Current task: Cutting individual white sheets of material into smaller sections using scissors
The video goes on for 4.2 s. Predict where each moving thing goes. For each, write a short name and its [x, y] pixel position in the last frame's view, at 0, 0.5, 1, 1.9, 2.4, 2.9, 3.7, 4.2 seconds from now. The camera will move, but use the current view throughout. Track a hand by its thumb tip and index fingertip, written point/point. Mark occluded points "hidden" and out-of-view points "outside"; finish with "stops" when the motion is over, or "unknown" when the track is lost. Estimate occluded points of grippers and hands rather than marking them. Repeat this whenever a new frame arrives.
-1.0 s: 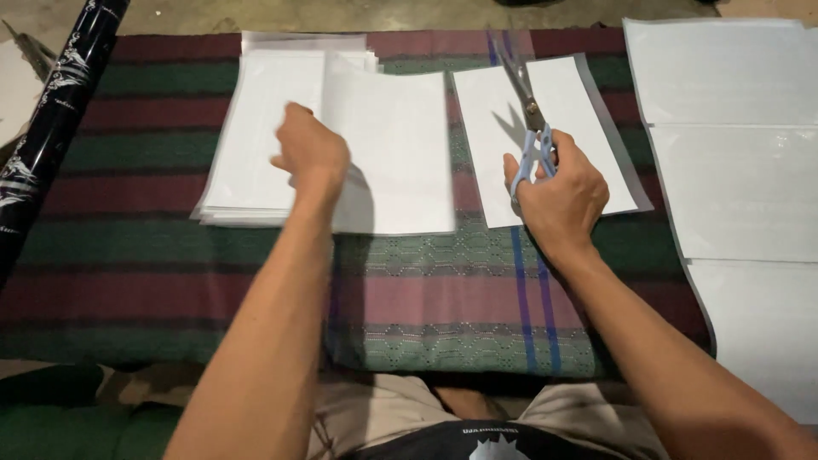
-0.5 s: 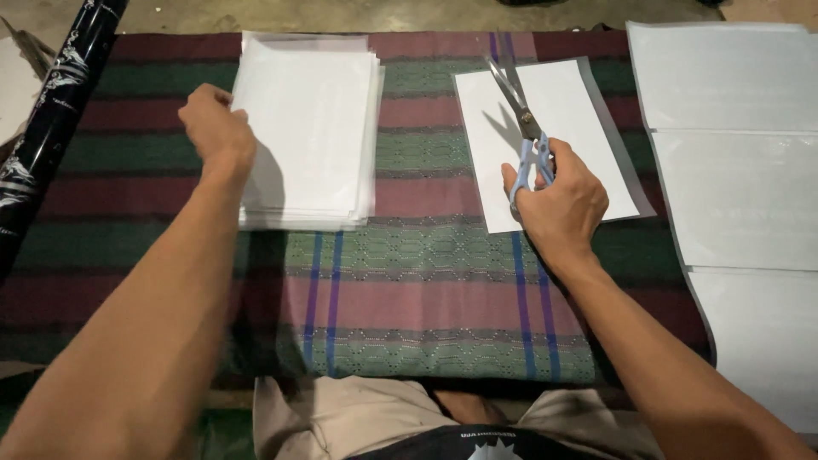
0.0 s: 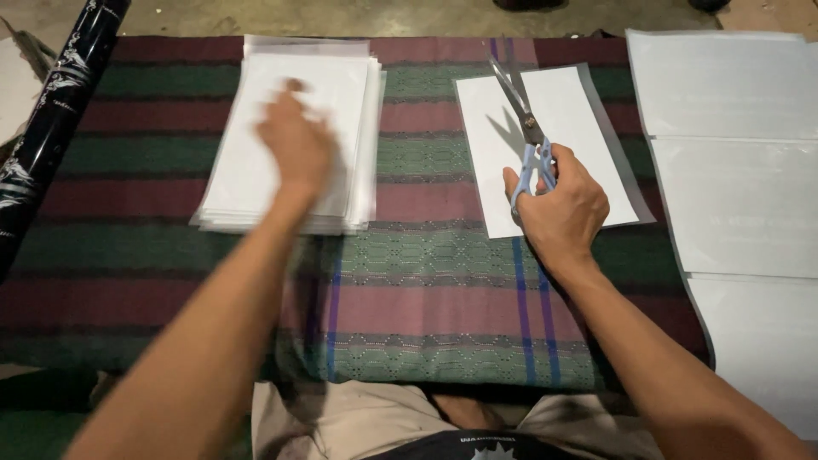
scissors with light blue handles: [532, 133] [558, 132] [566, 127] [600, 130] [589, 131] [591, 133] [572, 140] [602, 142]
white laminated sheet with wide clear border: [550, 149] [550, 149] [557, 148] [375, 87] [299, 127] [296, 136] stops
left hand: [319, 119]/[302, 96] [517, 171]/[474, 135] [524, 176]/[473, 121] [331, 94]/[301, 71] [259, 136]/[235, 110] [264, 148]/[217, 103] [379, 158]/[350, 126] [375, 158]/[350, 128]
right hand: [503, 173]/[544, 156] [523, 166]/[565, 154] [544, 169]/[571, 153] [556, 174]/[610, 149] [551, 178]/[603, 150] [552, 177]/[605, 151] [566, 198]/[592, 152] [609, 192]/[618, 158]

